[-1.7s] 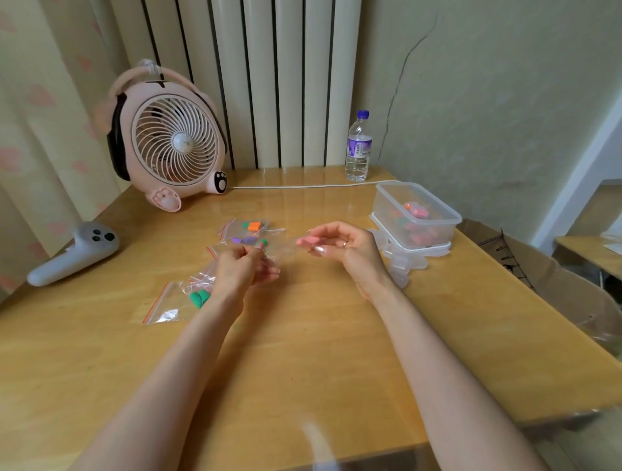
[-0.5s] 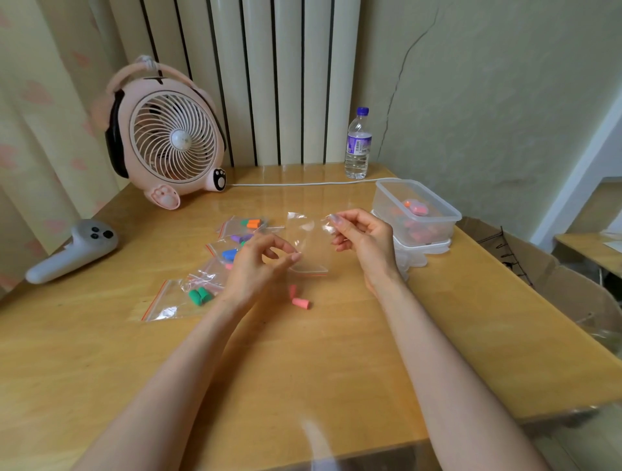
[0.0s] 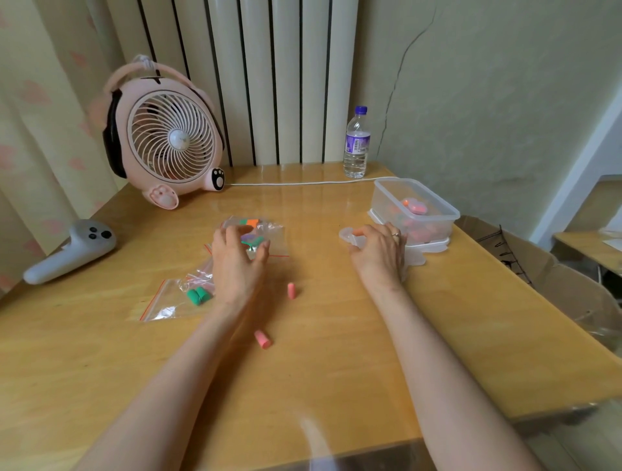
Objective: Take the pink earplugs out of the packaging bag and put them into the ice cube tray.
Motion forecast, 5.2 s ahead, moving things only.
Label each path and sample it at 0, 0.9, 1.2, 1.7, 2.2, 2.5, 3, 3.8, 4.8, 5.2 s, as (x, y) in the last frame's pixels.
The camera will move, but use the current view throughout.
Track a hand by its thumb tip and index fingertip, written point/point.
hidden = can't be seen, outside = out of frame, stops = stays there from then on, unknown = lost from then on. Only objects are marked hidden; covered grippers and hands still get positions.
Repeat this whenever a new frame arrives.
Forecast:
pink earplug: (262, 339) (262, 339) (262, 339) (262, 339) (244, 319) (300, 273) (322, 255) (324, 261) (324, 250) (325, 245)
pink earplug: (292, 290) (292, 290) (292, 290) (292, 291) (292, 292) (292, 292) (312, 267) (312, 267) (302, 261) (307, 264)
small clear plastic case: (349, 235) (344, 232) (301, 237) (209, 259) (211, 262) (246, 257) (289, 248) (292, 249) (295, 254) (304, 257)
left hand: (266, 244)/(249, 230) (287, 244)/(290, 239) (301, 258)/(288, 223) (231, 251)/(214, 231) (231, 272)/(211, 248) (259, 261)/(247, 244) (299, 255)/(289, 244) (300, 256)/(285, 246) (312, 270)/(291, 251) (317, 267)/(296, 246)
right hand: (356, 244)/(354, 231) (347, 242)/(341, 235) (296, 243)/(294, 219) (238, 321)/(231, 307) (236, 332)/(234, 325) (296, 282)/(288, 273) (310, 264)/(313, 260) (316, 264)/(317, 261) (305, 256)/(308, 256) (317, 254)/(324, 243)

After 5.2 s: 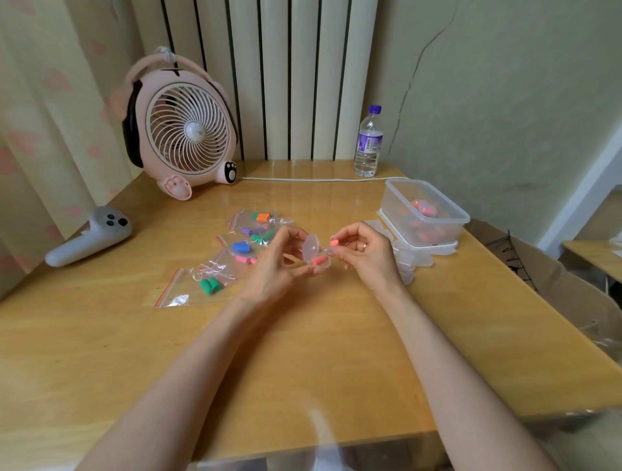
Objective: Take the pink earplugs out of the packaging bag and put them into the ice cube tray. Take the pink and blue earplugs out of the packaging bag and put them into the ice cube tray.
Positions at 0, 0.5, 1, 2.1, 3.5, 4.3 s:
clear zip bag: hidden hidden hidden (315, 228) (602, 446) outside
pink earplug: (334, 243) (320, 254) (317, 258) (354, 232) hidden hidden
pink earplug: (318, 260) (320, 260) (315, 263) (351, 238) hidden hidden
small clear plastic case: (315, 253) (316, 253) (317, 256) (355, 233) hidden hidden
left hand: (328, 264)/(308, 242) (327, 268)/(310, 243) (323, 269)/(314, 238) (318, 247)/(313, 236) (583, 413)/(573, 417) outside
right hand: (327, 251)/(335, 241) (327, 241)/(325, 238) (321, 259)/(322, 237) (360, 236)/(358, 225) outside outside

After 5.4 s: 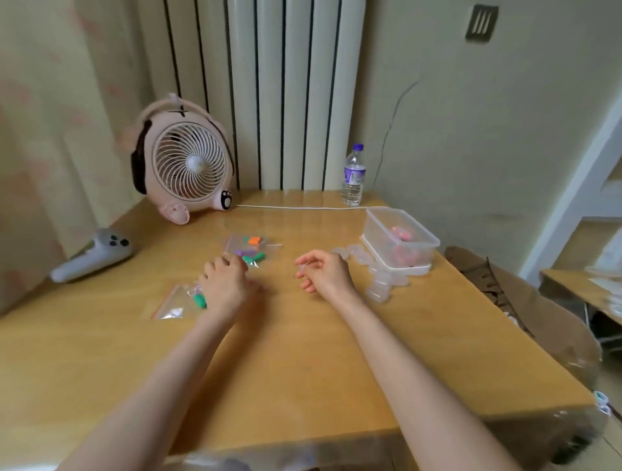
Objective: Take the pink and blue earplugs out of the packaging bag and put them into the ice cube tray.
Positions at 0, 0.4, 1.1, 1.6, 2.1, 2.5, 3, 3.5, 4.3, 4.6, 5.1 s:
clear zip bag: (241, 274) (248, 271) (273, 276) (277, 272) (276, 283) (274, 288) (275, 290) (264, 296) (270, 275) (276, 265) (269, 278)
pink earplug: hidden hidden (274, 264) (277, 276) (281, 289) (283, 293) (288, 297) (275, 315) (273, 273) (276, 263) (281, 278)
pink earplug: (249, 274) (249, 271) (261, 253) (273, 266) (286, 279) (283, 286) (284, 291) (278, 301) (281, 282) (285, 269) (294, 273)
zip bag with blue earplugs: hidden hidden (265, 294) (275, 295) (275, 295) (275, 295) (275, 295) (275, 295) (287, 277) (272, 262) (272, 262)
left hand: (263, 283)/(240, 267) (250, 265)/(241, 271) (249, 256)/(251, 257) (281, 264)/(285, 264) (272, 262)/(278, 264) (278, 271)/(266, 277) (278, 267)/(275, 271) (277, 263)/(272, 267) (246, 247)/(244, 258) (242, 248)/(242, 254) (253, 281)/(252, 286)
right hand: (308, 270)/(296, 265) (275, 275)/(273, 266) (293, 275)/(290, 264) (295, 262)/(292, 254) (292, 263)/(292, 257) (281, 278)/(279, 265) (283, 273)/(291, 269) (283, 262)/(288, 278) (309, 285)/(299, 274) (303, 286)/(286, 247) (294, 267)/(293, 267)

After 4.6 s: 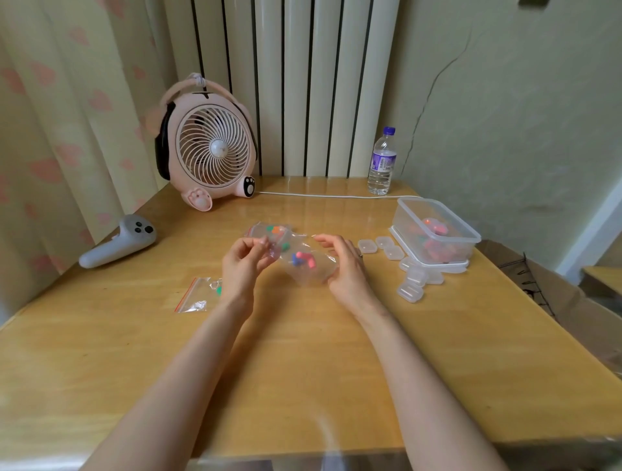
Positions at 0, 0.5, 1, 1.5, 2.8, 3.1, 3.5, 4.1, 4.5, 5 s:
clear zip bag: (303, 259) (296, 273) (305, 270) (306, 254) (250, 258) stops
pink earplug: (301, 255) (306, 271) (303, 291) (306, 287) (306, 287) (306, 287) (306, 288) (306, 289) (348, 284) (333, 286)
pink earplug: (311, 262) (319, 266) (318, 271) (350, 287) stops
small clear plastic case: (366, 246) (366, 246) hidden hidden (362, 242) (359, 252) (315, 280) (288, 266) (300, 286) (305, 288)
left hand: (267, 239)/(267, 246) (278, 274)/(277, 280) (281, 245)/(283, 261) (293, 256)/(292, 261) (309, 277)/(310, 275) (301, 273)/(303, 271) (319, 287)/(314, 268) (294, 276)/(286, 254) (313, 297)/(300, 276) (317, 297)/(304, 281)
right hand: (329, 281)/(313, 239) (321, 260)/(320, 261) (325, 252)/(330, 246) (329, 244)/(330, 241) (362, 253)/(354, 243) (361, 253)/(350, 244) (313, 292)/(314, 248) (301, 286)/(305, 280) (346, 284)/(349, 283) (331, 286)/(335, 284)

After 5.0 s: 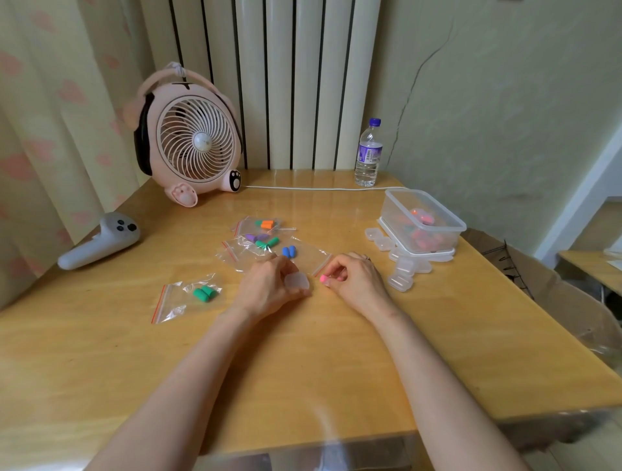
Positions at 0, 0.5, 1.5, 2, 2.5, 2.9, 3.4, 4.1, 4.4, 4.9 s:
pink earplug: (325, 279) (324, 280) (324, 281) (324, 281) (325, 280) (304, 279) (306, 283) (309, 278) (314, 274) (334, 260)
pink earplug: (344, 279) (344, 279) (344, 279) (344, 279) (344, 279) hidden hidden (308, 274) (314, 270) (340, 255)
small clear plastic case: (296, 282) (296, 279) (311, 267) (306, 265) (300, 271) (299, 273) (302, 276) (307, 271) (314, 267) (337, 254)
left hand: (309, 291)/(295, 275) (310, 291)/(294, 272) (319, 278)/(307, 256) (310, 278)/(305, 256) (310, 284)/(294, 260) (311, 288)/(295, 265) (314, 284)/(295, 266) (312, 283)/(304, 261) (317, 277)/(307, 252) (301, 266)/(300, 259)
right hand: (323, 279)/(326, 277) (321, 280)/(320, 276) (309, 270)/(311, 257) (308, 273)/(315, 255) (320, 281)/(321, 278) (301, 280)/(302, 275) (346, 273)/(335, 270) (316, 257)/(318, 255) (314, 270)/(318, 252) (339, 258)/(339, 248)

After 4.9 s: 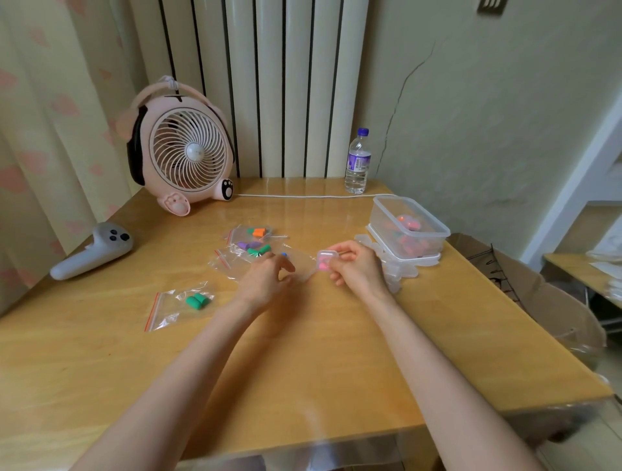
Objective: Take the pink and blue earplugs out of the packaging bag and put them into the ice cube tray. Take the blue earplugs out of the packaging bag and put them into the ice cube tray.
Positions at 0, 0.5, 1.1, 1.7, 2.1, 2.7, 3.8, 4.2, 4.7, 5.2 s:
clear zip bag: (235, 262) (241, 265) (236, 263) (388, 306) (588, 456) outside hidden hidden hidden hidden
zip bag with blue earplugs: (296, 262) (296, 262) (296, 262) (296, 262) (296, 262) (296, 262) (296, 262) (294, 270) (299, 282) (294, 273)
left hand: (292, 273)/(291, 266) (306, 267)/(304, 265) (233, 272)/(226, 262) (365, 281)/(358, 285) (518, 374)/(506, 382) outside/(597, 470) (329, 295)/(323, 285) (287, 277)/(285, 267) (307, 297)/(294, 278) (295, 262)/(301, 261)
right hand: (328, 264)/(328, 255) (416, 219)/(419, 204) (316, 266)/(307, 257) (374, 275)/(373, 250) (567, 390)/(568, 380) outside (369, 282)/(361, 272) (338, 271)/(330, 266) (317, 276)/(316, 273) (310, 246)/(307, 248)

